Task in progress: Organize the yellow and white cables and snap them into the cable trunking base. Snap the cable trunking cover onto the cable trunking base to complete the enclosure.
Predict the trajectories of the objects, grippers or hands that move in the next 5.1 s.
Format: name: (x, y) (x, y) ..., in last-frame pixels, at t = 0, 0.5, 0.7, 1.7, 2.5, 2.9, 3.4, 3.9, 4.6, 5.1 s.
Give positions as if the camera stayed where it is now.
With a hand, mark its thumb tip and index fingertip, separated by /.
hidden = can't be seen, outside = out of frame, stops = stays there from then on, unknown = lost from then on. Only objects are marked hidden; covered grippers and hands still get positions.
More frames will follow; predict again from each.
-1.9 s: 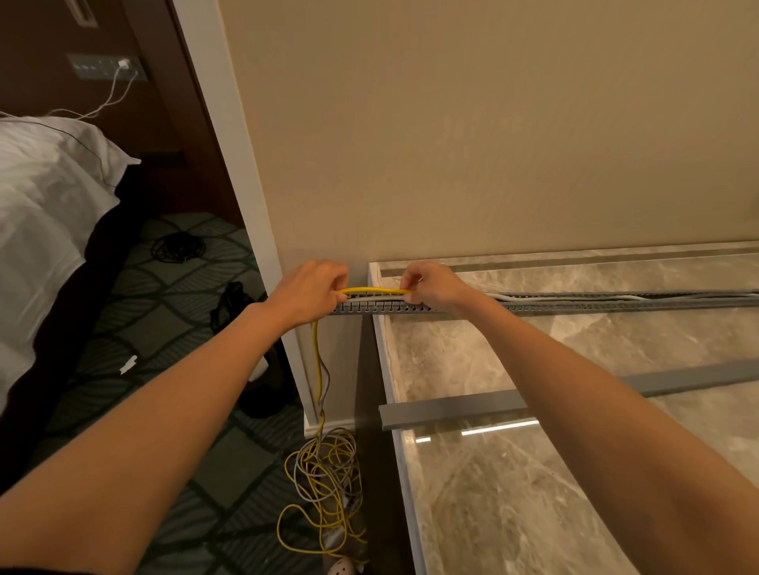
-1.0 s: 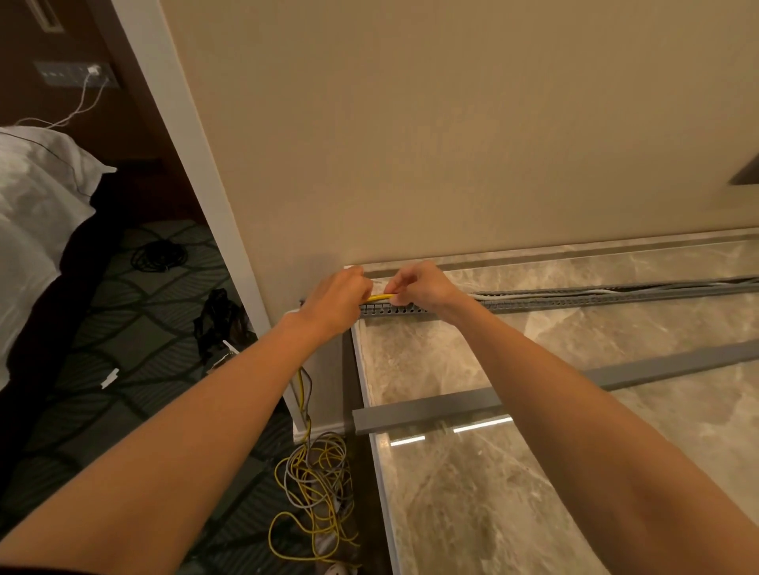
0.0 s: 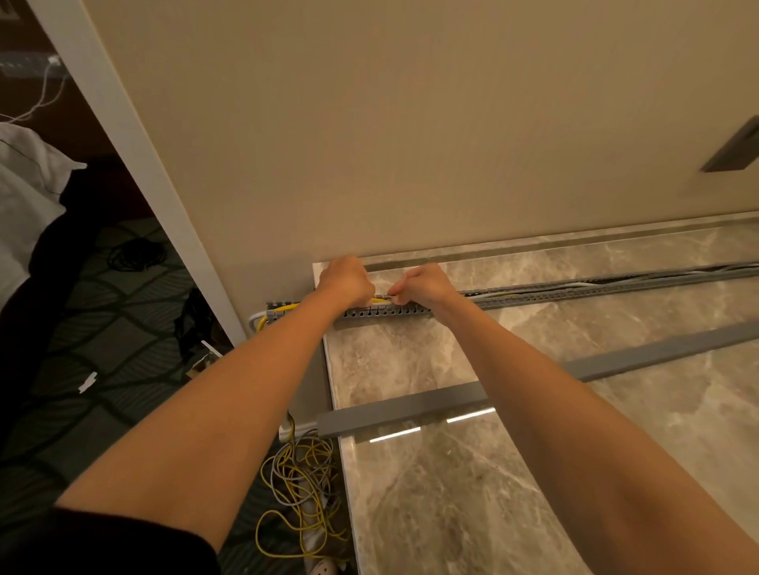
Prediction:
yellow cable: (381, 300) (371, 303) (357, 303) (370, 297) (354, 288) stops
gray slotted trunking base: (551, 295) (551, 295) (548, 296) (545, 292) (500, 295) (492, 288) (476, 281) (429, 272) stops
gray trunking cover strip: (587, 369) (587, 369) (587, 369) (587, 369) (587, 369) (587, 369) (587, 369) (587, 369) (650, 328) (615, 269)
left hand: (366, 294)/(364, 293) (354, 299)/(356, 297) (333, 300)/(335, 298) (320, 282)/(325, 277) (501, 290)/(499, 280) (495, 276)/(492, 270) (490, 267)/(486, 261) (694, 295)/(669, 284) (743, 321)/(720, 303) (692, 263)/(686, 250)
right hand: (396, 304)/(386, 300) (385, 304)/(376, 301) (373, 308)/(371, 299) (418, 304)/(419, 287) (577, 294)/(572, 278) (569, 276)/(566, 270) (563, 273)/(558, 264) (727, 310)/(704, 298) outside outside/(740, 244)

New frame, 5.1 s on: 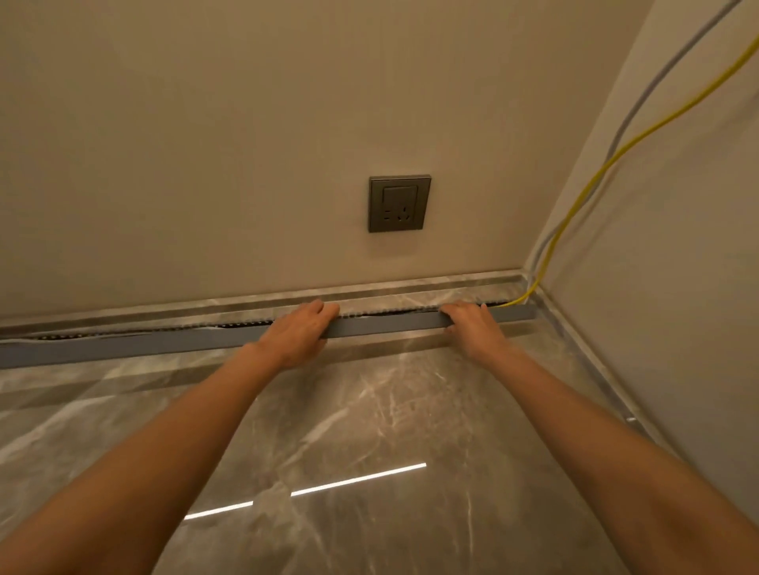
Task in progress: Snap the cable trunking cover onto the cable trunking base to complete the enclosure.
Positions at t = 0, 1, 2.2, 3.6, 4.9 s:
gray slotted trunking base: (237, 325) (237, 325) (237, 325) (237, 325) (372, 323)
gray trunking cover strip: (243, 338) (277, 337) (336, 330) (343, 334) (364, 335)
left hand: (325, 333)/(330, 317) (382, 325)/(374, 316) (451, 304)/(440, 300) (475, 318)/(468, 307) (488, 327)/(479, 311)
right hand: (450, 326)/(441, 308) (470, 327)/(476, 302) (513, 309)/(511, 298) (529, 310)/(514, 309) (520, 333)/(530, 313)

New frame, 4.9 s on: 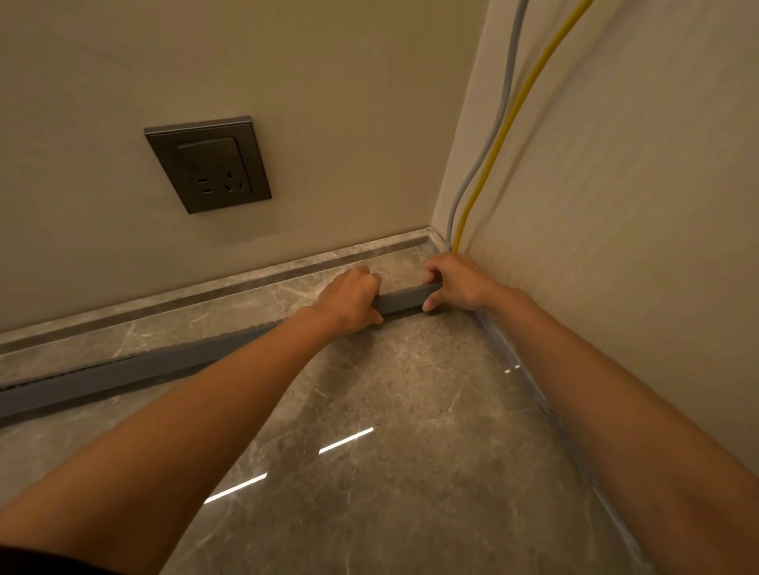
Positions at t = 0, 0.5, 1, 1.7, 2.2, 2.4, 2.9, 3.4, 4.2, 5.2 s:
gray slotted trunking base: (225, 336) (227, 339) (224, 339) (225, 338) (223, 337) (223, 337) (217, 339) (214, 342) (167, 352) (162, 356)
gray trunking cover strip: (219, 351) (221, 355) (224, 356) (225, 356) (223, 356) (217, 357) (210, 360) (206, 362) (142, 379) (155, 380)
left hand: (382, 314)/(372, 293) (374, 308)/(372, 294) (383, 315)/(380, 294) (384, 317)/(381, 294) (379, 321)/(381, 298) (379, 318)/(380, 296) (370, 313)/(361, 299) (363, 319)/(353, 303) (309, 333)/(302, 314) (305, 336)/(298, 315)
right hand: (423, 313)/(431, 289) (425, 318)/(419, 285) (424, 317)/(420, 293) (421, 315)/(417, 291) (419, 312)/(419, 296) (418, 312)/(417, 294) (430, 309)/(430, 295) (455, 281)/(435, 256) (378, 314)/(379, 295) (368, 326)/(370, 310)

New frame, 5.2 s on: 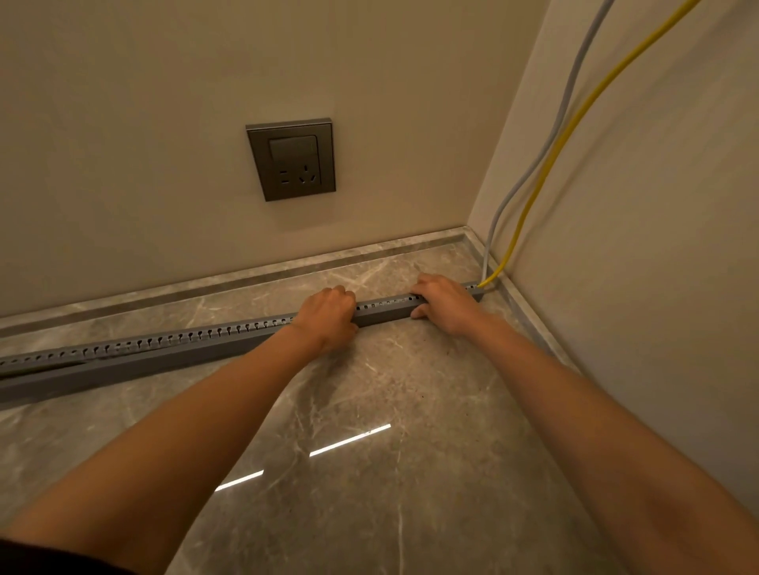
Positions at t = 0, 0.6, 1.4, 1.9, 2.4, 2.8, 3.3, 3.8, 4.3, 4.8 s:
gray slotted trunking base: (225, 330) (203, 334) (160, 341) (132, 347) (145, 339) (95, 349) (96, 350) (40, 359) (26, 366) (101, 352)
gray trunking cover strip: (225, 347) (196, 354) (160, 361) (126, 368) (139, 360) (66, 376) (81, 373) (4, 386) (8, 390) (111, 367)
left hand: (355, 317)/(348, 299) (329, 328)/(314, 310) (285, 334)/(274, 319) (244, 341)/(237, 326) (259, 333)/(252, 317) (201, 346)/(193, 328) (197, 344)/(196, 328) (143, 358)/(136, 341) (117, 359)/(121, 333) (90, 371)/(89, 349)
right hand: (412, 311)/(412, 298) (370, 318)/(375, 302) (314, 332)/(313, 313) (288, 334)/(283, 317) (303, 320)/(296, 307) (239, 340)/(245, 317) (231, 343)/(235, 329) (188, 347)/(201, 330) (155, 360)/(163, 342) (143, 362)/(156, 341)

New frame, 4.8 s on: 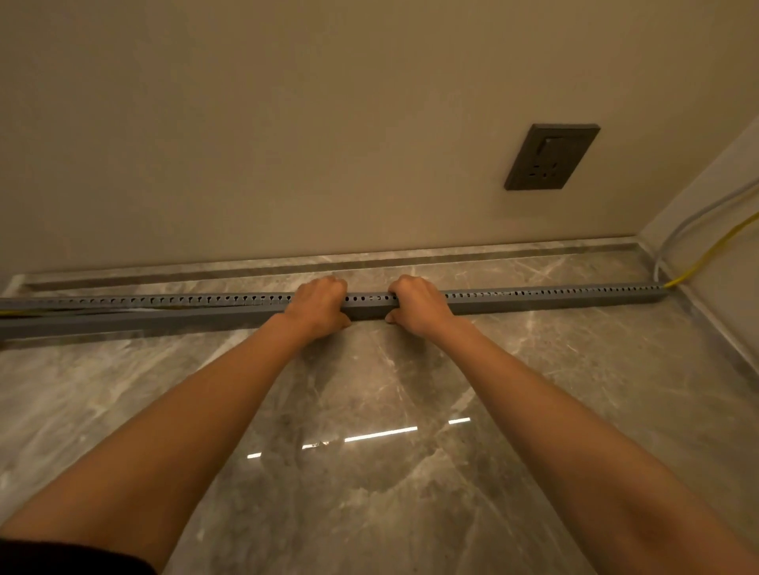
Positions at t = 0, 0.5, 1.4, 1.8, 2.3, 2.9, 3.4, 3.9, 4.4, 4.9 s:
gray slotted trunking base: (353, 299) (320, 301) (296, 302) (258, 301) (257, 303) (248, 303) (271, 305) (291, 303) (263, 305) (234, 308)
gray trunking cover strip: (359, 312) (320, 315) (298, 316) (255, 317) (256, 317) (243, 318) (273, 319) (292, 316) (264, 319) (234, 322)
left hand: (349, 312)/(342, 294) (311, 315)/(304, 295) (281, 311)/(275, 296) (236, 312)/(238, 296) (231, 312)/(232, 296) (215, 325)/(209, 312) (154, 323)/(149, 307) (153, 323)/(152, 306) (76, 324)/(80, 307) (79, 316)/(90, 298)
right hand: (386, 312)/(390, 297) (328, 318)/(336, 299) (309, 321)/(327, 306) (260, 321)/(270, 305) (264, 317)/(270, 299) (255, 315)/(262, 300) (180, 324)/(191, 306) (187, 321)/(197, 306) (132, 317)/(142, 304) (121, 318)/(128, 311)

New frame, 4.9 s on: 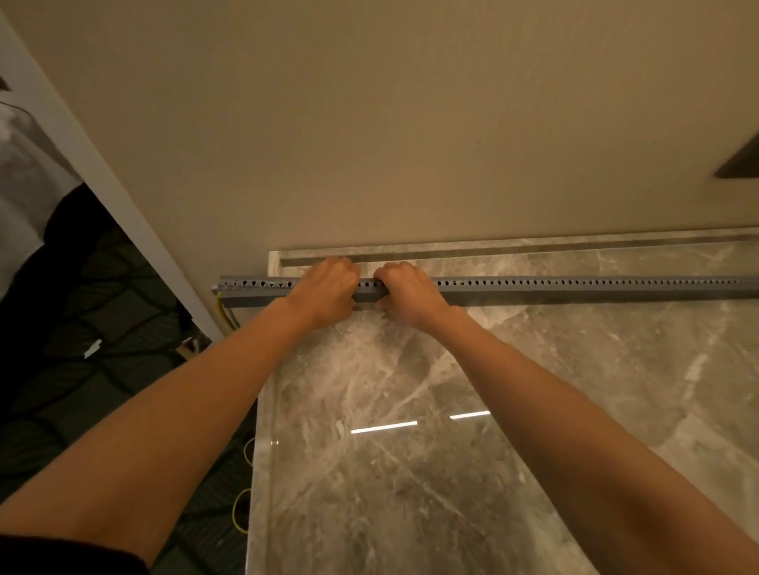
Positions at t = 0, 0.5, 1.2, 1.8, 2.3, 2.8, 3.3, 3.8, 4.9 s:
gray slotted trunking base: (498, 283) (492, 283) (481, 285) (456, 286) (456, 285) (502, 284) (532, 284) (551, 291) (546, 263)
gray trunking cover strip: (498, 296) (492, 296) (482, 299) (458, 299) (457, 298) (501, 298) (532, 297) (551, 280) (546, 253)
left hand: (349, 289)/(348, 273) (304, 298)/(294, 274) (292, 294)/(290, 279) (244, 301)/(240, 282) (245, 297)/(239, 281) (367, 295)/(359, 262) (490, 282)/(504, 267) (493, 280)/(488, 271) (497, 259)/(484, 250)
right hand: (385, 291)/(381, 286) (342, 296)/(345, 288) (333, 295)/(336, 290) (276, 295)/(282, 281) (278, 293)/(285, 282) (410, 297)/(399, 261) (552, 298)/(553, 282) (598, 287)/(585, 269) (589, 255)/(589, 236)

